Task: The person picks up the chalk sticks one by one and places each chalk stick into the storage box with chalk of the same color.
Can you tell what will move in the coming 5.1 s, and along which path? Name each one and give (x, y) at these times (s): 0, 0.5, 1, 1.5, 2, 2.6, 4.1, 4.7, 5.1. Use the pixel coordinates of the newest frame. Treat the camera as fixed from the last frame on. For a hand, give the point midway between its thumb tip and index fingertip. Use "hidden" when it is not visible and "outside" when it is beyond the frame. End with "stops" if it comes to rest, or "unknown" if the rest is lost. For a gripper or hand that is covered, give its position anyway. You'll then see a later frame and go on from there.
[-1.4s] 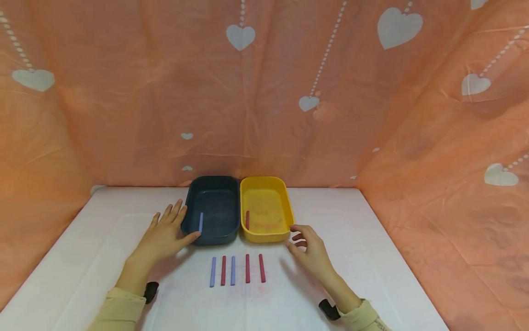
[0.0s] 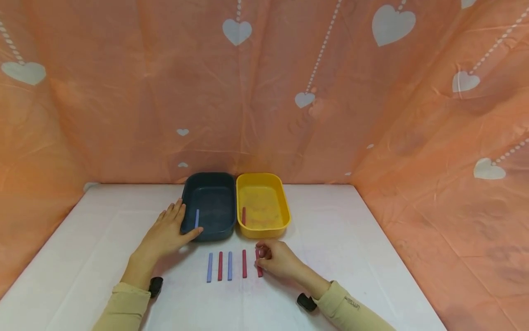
red chalk stick: (259, 263) (259, 263) (258, 264) (258, 264) (257, 258) (254, 241) (250, 209) (248, 213) (248, 216)
right hand: (252, 256) (252, 259) (252, 258) (252, 258) (253, 253) (251, 234) (247, 203) (245, 208) (246, 211)

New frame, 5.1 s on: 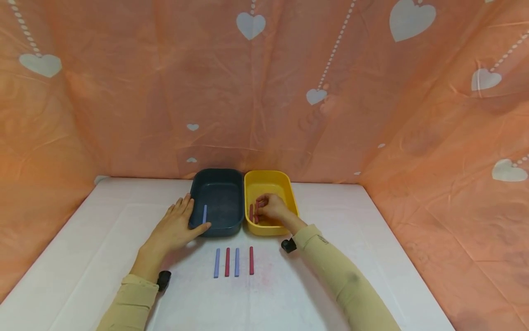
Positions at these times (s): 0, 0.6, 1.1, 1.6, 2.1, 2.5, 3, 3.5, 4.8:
right hand: (253, 208) (251, 211) (252, 209) (254, 205) (257, 209) (256, 226) (252, 244) (246, 253) (243, 255)

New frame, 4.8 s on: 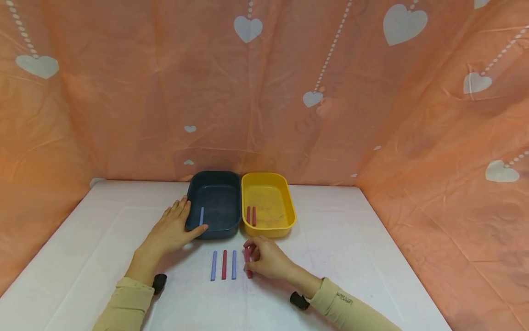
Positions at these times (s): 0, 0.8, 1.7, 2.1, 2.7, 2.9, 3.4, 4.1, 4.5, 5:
red chalk stick: (248, 264) (247, 258) (256, 221) (259, 213) (259, 210) (259, 211) (260, 215) stops
right hand: (241, 258) (241, 254) (252, 214) (255, 206) (254, 205) (255, 206) (256, 209) (255, 212) (256, 209) (252, 204)

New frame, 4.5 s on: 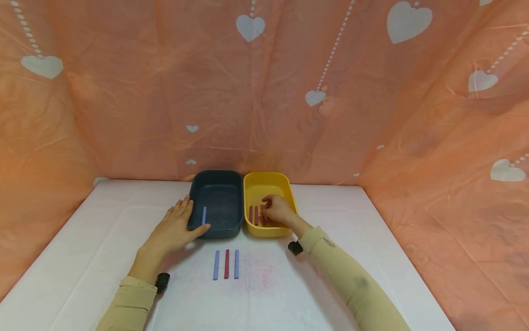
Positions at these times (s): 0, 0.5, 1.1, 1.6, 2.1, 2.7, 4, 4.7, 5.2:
blue chalk stick: (236, 264) (236, 264) (236, 264) (236, 264) (236, 264) (237, 264) (235, 264) (233, 257) (231, 240)
right hand: (258, 208) (254, 203) (246, 220) (235, 243) (231, 254) (231, 261) (229, 258) (228, 251) (226, 234)

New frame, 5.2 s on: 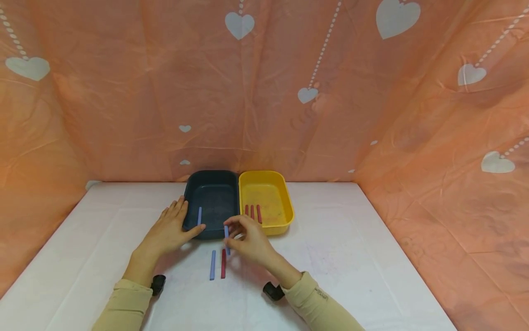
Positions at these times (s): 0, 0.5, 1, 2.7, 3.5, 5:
blue chalk stick: (226, 240) (221, 220) (211, 210) (205, 215) stops
right hand: (221, 233) (217, 212) (206, 203) (201, 211) (199, 207) (218, 232)

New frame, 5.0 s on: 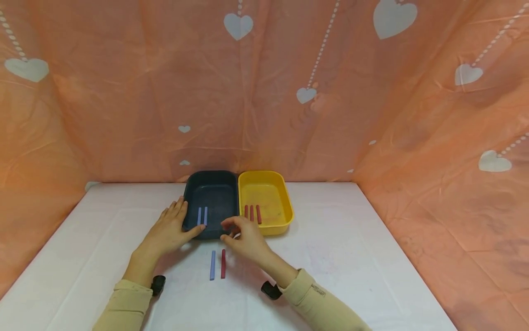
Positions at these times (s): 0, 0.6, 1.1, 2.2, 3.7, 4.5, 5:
red chalk stick: (223, 264) (223, 264) (223, 264) (222, 264) (238, 229) (259, 204) (264, 206)
right hand: (218, 232) (216, 255) (216, 262) (214, 258) (232, 222) (254, 198) (257, 200)

